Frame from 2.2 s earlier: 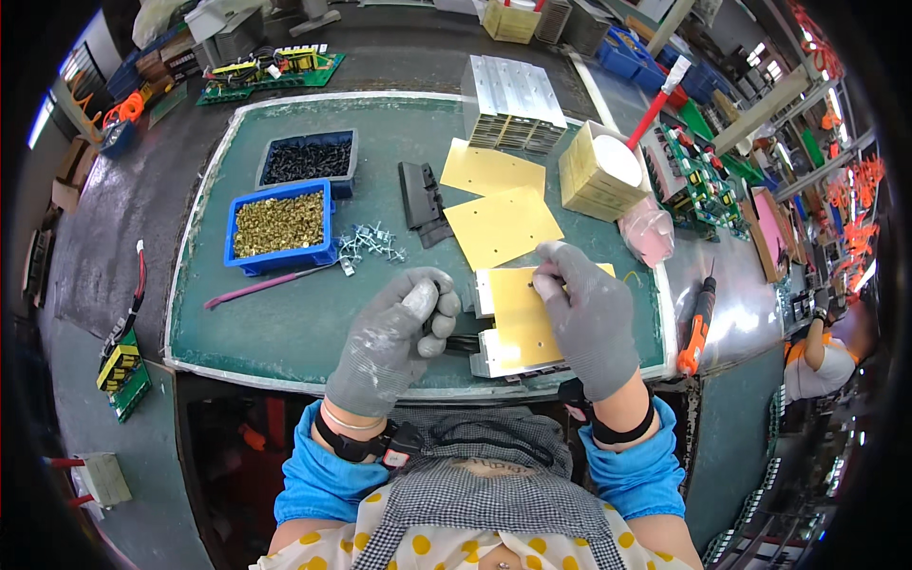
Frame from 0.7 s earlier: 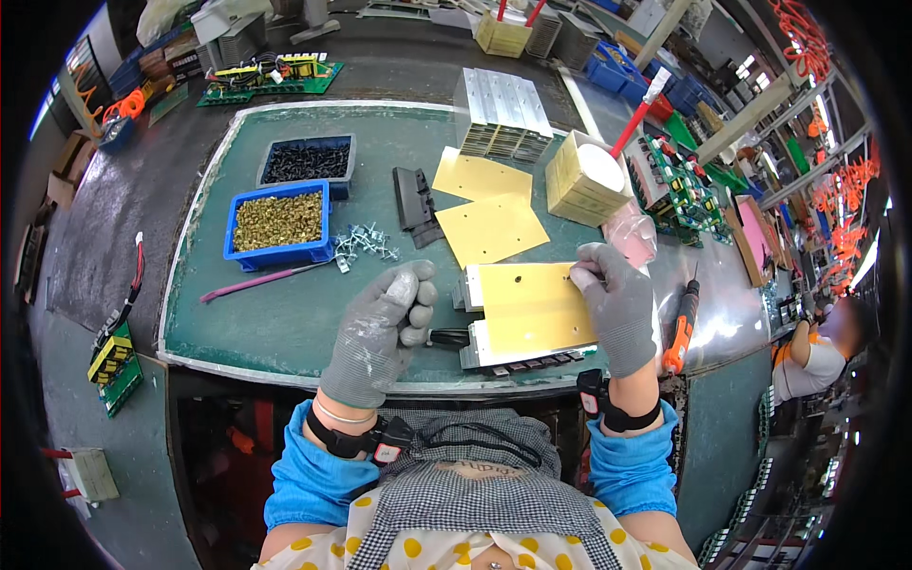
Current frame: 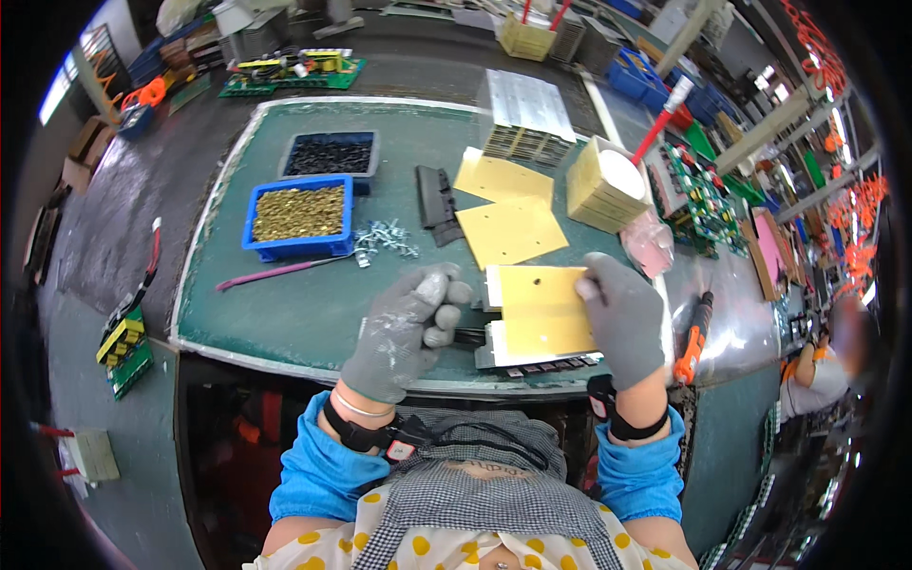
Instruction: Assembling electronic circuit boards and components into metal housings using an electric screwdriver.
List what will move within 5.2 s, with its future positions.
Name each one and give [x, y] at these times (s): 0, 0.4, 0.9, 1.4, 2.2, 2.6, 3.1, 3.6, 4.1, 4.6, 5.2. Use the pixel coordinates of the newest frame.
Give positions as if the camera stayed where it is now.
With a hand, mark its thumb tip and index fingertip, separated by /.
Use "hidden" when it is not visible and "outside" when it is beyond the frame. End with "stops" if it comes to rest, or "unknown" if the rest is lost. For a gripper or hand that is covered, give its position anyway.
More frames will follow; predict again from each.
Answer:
small black pin: hidden hidden hidden hidden hidden [550, 314] [578, 315] [553, 336] [545, 337] stops
left hand: [433, 272]/[450, 272] [449, 272]/[478, 307] [406, 257]/[473, 267] [441, 308]/[461, 263] [434, 305]/[457, 330] [263, 109]/[325, 123] [457, 368]/[427, 204] [495, 378]/[457, 245] [494, 375]/[466, 253] [496, 378]/[468, 256] [499, 382]/[472, 257]
right hand: [589, 278]/[594, 257] [502, 309]/[503, 276] [523, 301]/[529, 268] [511, 313]/[511, 286] [464, 339]/[457, 314] [567, 314]/[571, 304] [591, 316]/[594, 305] [568, 334]/[563, 321] [561, 339]/[551, 322] [605, 320]/[606, 301] [597, 327]/[604, 317]

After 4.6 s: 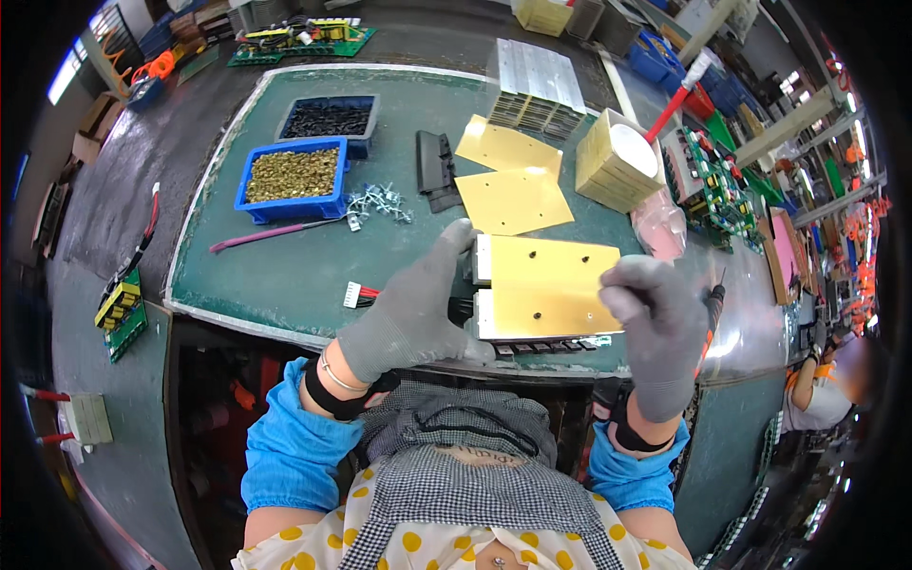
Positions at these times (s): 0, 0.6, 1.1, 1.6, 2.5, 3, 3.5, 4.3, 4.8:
green circuit board with red capacitors: hidden hidden hidden outside outside outside [746, 520] [822, 410] [710, 420]
left hand: [485, 355]/[462, 223] [487, 359]/[466, 224] [482, 354]/[465, 224] [479, 345]/[463, 224] [646, 364]/[659, 246] [610, 383]/[601, 269] [606, 438]/[636, 366] [672, 374]/[681, 314] [609, 413]/[614, 393]
right hand: [605, 300]/[607, 279] [597, 308]/[605, 298] [590, 313]/[595, 303] [717, 391]/[731, 373] outside outside [713, 546]/[718, 538] [719, 389]/[693, 342] [687, 410]/[663, 360]

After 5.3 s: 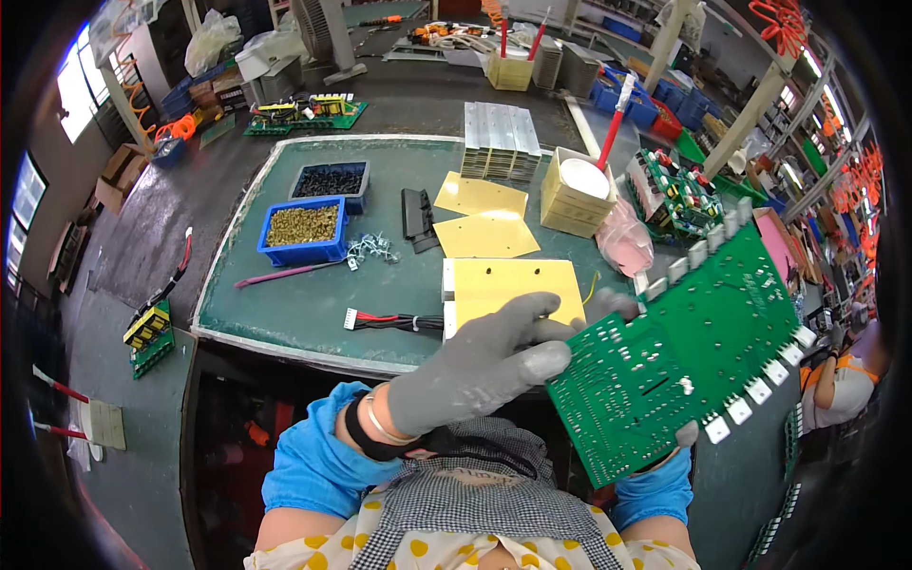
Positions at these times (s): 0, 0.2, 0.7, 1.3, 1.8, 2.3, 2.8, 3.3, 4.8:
green circuit board with red capacitors: [677, 349] [708, 305] [719, 233] [522, 284] [521, 292] [518, 305] [521, 288] [530, 320] [536, 314]
red and black cable with white connector: [393, 322] [393, 322] [393, 322] [393, 322] [393, 322] [393, 322] [393, 322] [393, 322] [398, 293]
left hand: [556, 349]/[545, 307] [413, 291]/[419, 247] [335, 258]/[326, 216] [487, 356]/[477, 233] [482, 360]/[474, 247] [477, 360]/[472, 248] [475, 351]/[458, 262] [477, 347]/[463, 277] [374, 271]/[379, 265]
right hand: [690, 373]/[645, 292] [746, 368]/[699, 277] [710, 348]/[699, 278] [596, 336]/[556, 250] [589, 343]/[556, 257] [557, 357]/[555, 256] [555, 356]/[551, 251] [513, 336]/[497, 236] [513, 345]/[482, 255]

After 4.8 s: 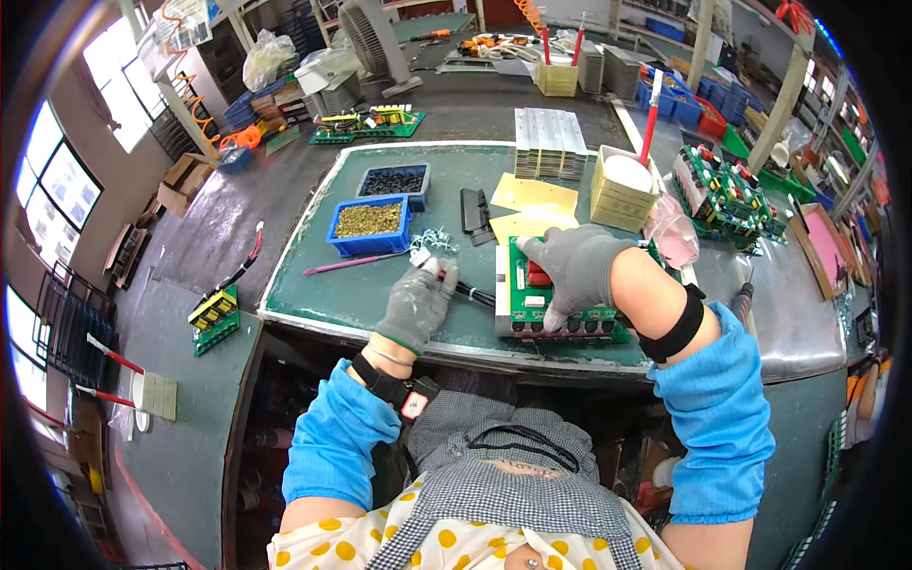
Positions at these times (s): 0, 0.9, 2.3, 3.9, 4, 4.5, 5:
red and black cable with white connector: [456, 284] [460, 260] hidden [523, 277] [523, 274] [506, 280] [491, 285]
left hand: [434, 262]/[439, 257] [433, 220]/[448, 236] [509, 277]/[493, 292] [511, 287]/[511, 268] [512, 288]/[507, 275] [511, 299]/[506, 286] [468, 304]/[473, 270]
right hand: [559, 327]/[532, 245] [553, 330]/[534, 254] [555, 332]/[531, 259] [547, 333]/[536, 258] [543, 335]/[533, 260] [541, 337]/[533, 257] [559, 334]/[540, 251]

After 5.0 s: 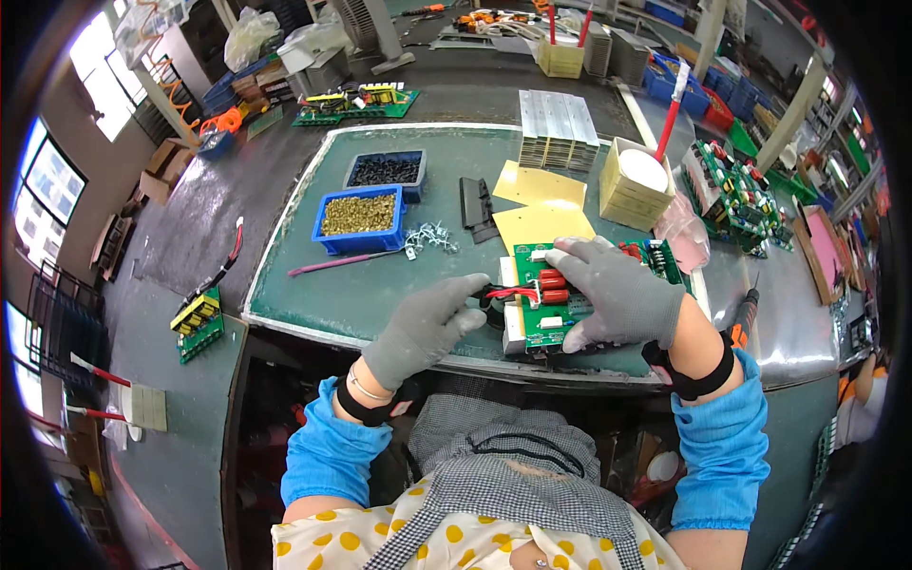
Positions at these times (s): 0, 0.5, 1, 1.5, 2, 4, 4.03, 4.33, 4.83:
red and black cable with white connector: [499, 295] [509, 294] [517, 300] [524, 282] [507, 287] stops
left hand: [472, 313]/[478, 275] [489, 309]/[492, 290] [491, 331]/[495, 294] [497, 309]/[497, 274] [388, 225]/[383, 208] [359, 189]/[363, 194] [354, 186]/[360, 190] [345, 186]/[357, 183] [381, 190]/[394, 181]
right hand: [570, 346]/[551, 255] [570, 351]/[553, 257] [573, 350]/[550, 254] [570, 341]/[566, 248] [566, 346]/[564, 252] [564, 344]/[563, 254] [565, 343]/[564, 255] [568, 345]/[560, 254] [626, 315]/[637, 230]

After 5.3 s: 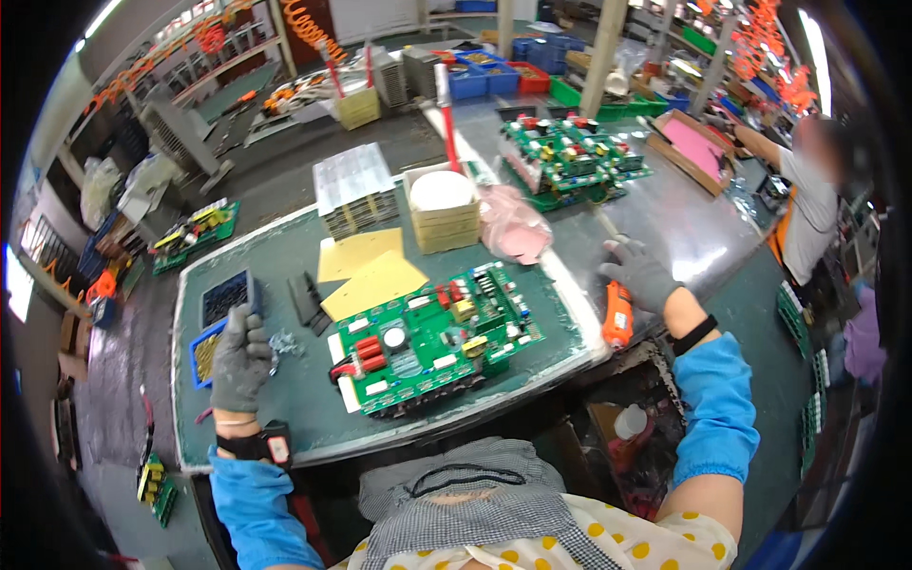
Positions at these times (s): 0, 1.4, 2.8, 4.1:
orange and black electric screwdriver: [618, 296] [291, 350] [544, 292] [534, 320]
flat black plastic strip: [302, 298] [302, 298] [317, 302] [304, 360]
left hand: [232, 310]/[245, 307] [290, 371]/[319, 375] [322, 283]/[302, 283] [294, 333]/[314, 348]
right hand: [623, 278]/[609, 268] [361, 295]/[351, 259] [604, 262]/[577, 178] [614, 279]/[575, 185]

